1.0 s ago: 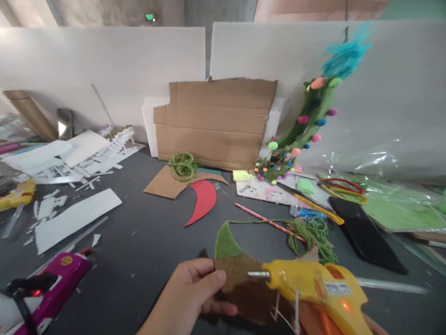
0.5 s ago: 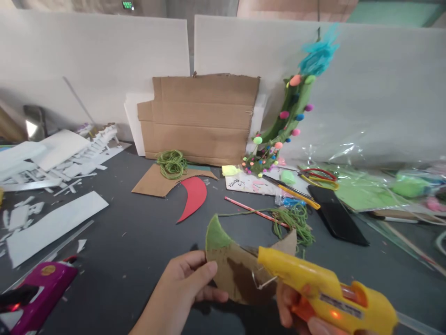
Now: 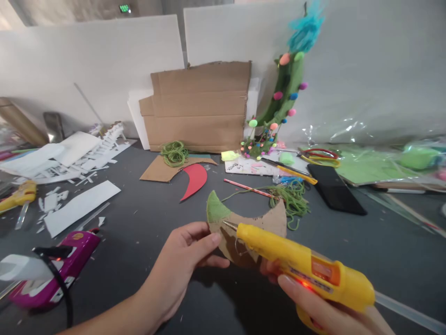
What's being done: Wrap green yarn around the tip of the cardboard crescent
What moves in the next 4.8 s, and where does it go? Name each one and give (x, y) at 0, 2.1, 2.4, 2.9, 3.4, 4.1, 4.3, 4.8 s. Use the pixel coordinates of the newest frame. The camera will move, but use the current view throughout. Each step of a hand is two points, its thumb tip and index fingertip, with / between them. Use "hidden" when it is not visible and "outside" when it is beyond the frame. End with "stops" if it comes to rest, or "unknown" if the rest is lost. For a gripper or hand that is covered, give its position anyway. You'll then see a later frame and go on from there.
cardboard crescent with green tip: (240, 248) (238, 240) (228, 216) (211, 197) (238, 221) stops
yellow hot glue gun: (307, 267) (299, 258) (300, 243) (280, 249) (285, 264) stops
left hand: (225, 231)/(234, 231) (229, 240)/(228, 246) (212, 217)/(216, 217) (194, 201)/(198, 198) (225, 234)/(226, 234) (227, 235)/(226, 237) stops
right hand: (274, 273)/(261, 253) (273, 276)/(268, 263) (275, 266)/(266, 256) (266, 269)/(258, 269) (258, 270)/(251, 258) (256, 268)/(248, 253) (255, 268)/(248, 252) (257, 267)/(253, 256)

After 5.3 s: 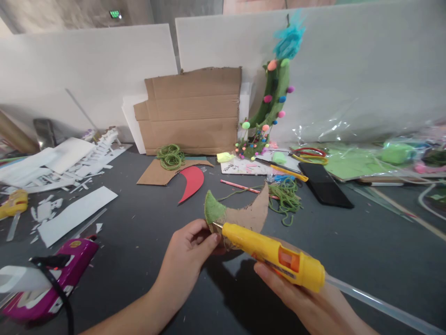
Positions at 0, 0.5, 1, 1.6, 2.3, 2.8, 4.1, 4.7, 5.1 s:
cardboard crescent with green tip: (237, 218) (235, 217) (232, 232) (237, 227) (282, 272) (295, 327) (249, 276) (240, 280) (239, 282)
yellow hot glue gun: (276, 254) (277, 249) (282, 244) (302, 224) (252, 221) stops
green yarn strand: (234, 194) (234, 194) (234, 194) (234, 194) (247, 202) (261, 210) (237, 246) (229, 247) (230, 245)
left hand: (225, 233)/(225, 235) (224, 232)/(223, 234) (223, 232)/(222, 235) (217, 227)/(219, 228) (221, 242)/(229, 235) (240, 286)/(246, 283) (231, 250)/(236, 241) (230, 251)/(235, 239) (231, 246)/(235, 242)
right hand: (253, 259)/(246, 247) (253, 259)/(251, 253) (259, 251)/(256, 241) (274, 231)/(273, 239) unknown

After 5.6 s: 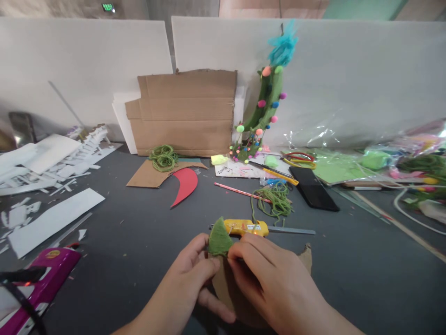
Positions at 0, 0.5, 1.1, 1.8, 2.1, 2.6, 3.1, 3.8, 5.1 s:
cardboard crescent with green tip: (231, 292) (230, 292) (233, 294) (242, 298) (245, 299) (247, 300) (246, 303) (243, 304) (240, 310)
green yarn strand: (226, 255) (225, 255) (226, 255) (234, 253) (235, 253) (236, 251) (235, 253) (230, 255) (229, 258)
left hand: (226, 256)/(231, 250) (224, 257)/(230, 250) (219, 253)/(227, 252) (216, 251)/(225, 252) (214, 254)/(227, 254) (215, 254)/(227, 257) (215, 253)/(226, 250) (216, 253)/(227, 250) (219, 260)/(226, 267)
right hand: (235, 255)/(232, 268) (235, 256)/(233, 271) (235, 257)/(231, 268) (248, 253)/(243, 261) (245, 249)/(244, 261) (242, 251)/(242, 264) (243, 251)/(242, 252) (245, 255)/(232, 263) (234, 257)/(240, 268)

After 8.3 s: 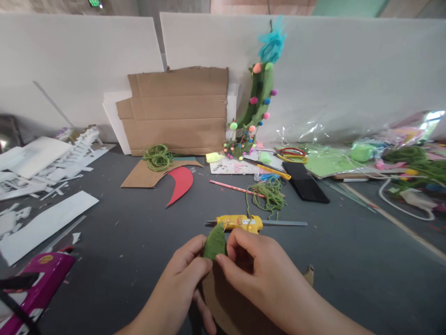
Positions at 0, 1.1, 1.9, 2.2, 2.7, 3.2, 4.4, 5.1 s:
cardboard crescent with green tip: (237, 307) (237, 307) (238, 306) (239, 304) (242, 303) (245, 300) (248, 293) (224, 304)
green yarn strand: (220, 255) (222, 255) (221, 256) (222, 255) (224, 254) (227, 250) (236, 248) (230, 256)
left hand: (218, 261)/(223, 262) (216, 258)/(220, 264) (213, 256)/(218, 266) (214, 251)/(218, 265) (214, 248)/(228, 254) (213, 245)/(225, 255) (212, 237)/(217, 245) (214, 236)/(217, 242)
right hand: (222, 254)/(235, 265) (226, 255)/(236, 261) (225, 256)/(236, 263) (228, 256)/(237, 261) (229, 255)/(238, 259) (232, 251)/(238, 247) (239, 248)/(238, 256) (232, 256)/(231, 262)

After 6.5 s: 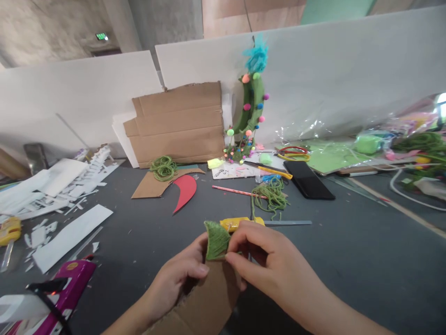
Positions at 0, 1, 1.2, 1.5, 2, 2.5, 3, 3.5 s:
cardboard crescent with green tip: (206, 302) (222, 304) (224, 305) (210, 308) (204, 308) (179, 280) (171, 262) (185, 256)
yellow hot glue gun: (240, 222) (240, 222) (240, 222) (240, 222) (240, 222) (240, 222) (256, 247) (267, 197)
green yarn strand: (224, 256) (230, 249) (231, 247) (232, 246) (228, 247) (232, 212) (217, 210) (217, 210)
left hand: (209, 268)/(231, 235) (225, 259)/(234, 239) (225, 259)/(232, 249) (219, 261)/(227, 254) (213, 259)/(217, 264) (192, 229)/(189, 234) (182, 222)/(179, 224) (192, 215)/(185, 221)
right hand: (231, 254)/(232, 264) (237, 248)/(237, 256) (237, 246)/(239, 254) (233, 249)/(231, 245) (229, 250)/(233, 256) (261, 201)/(254, 202) (253, 248)/(276, 259) (270, 217)/(263, 206)

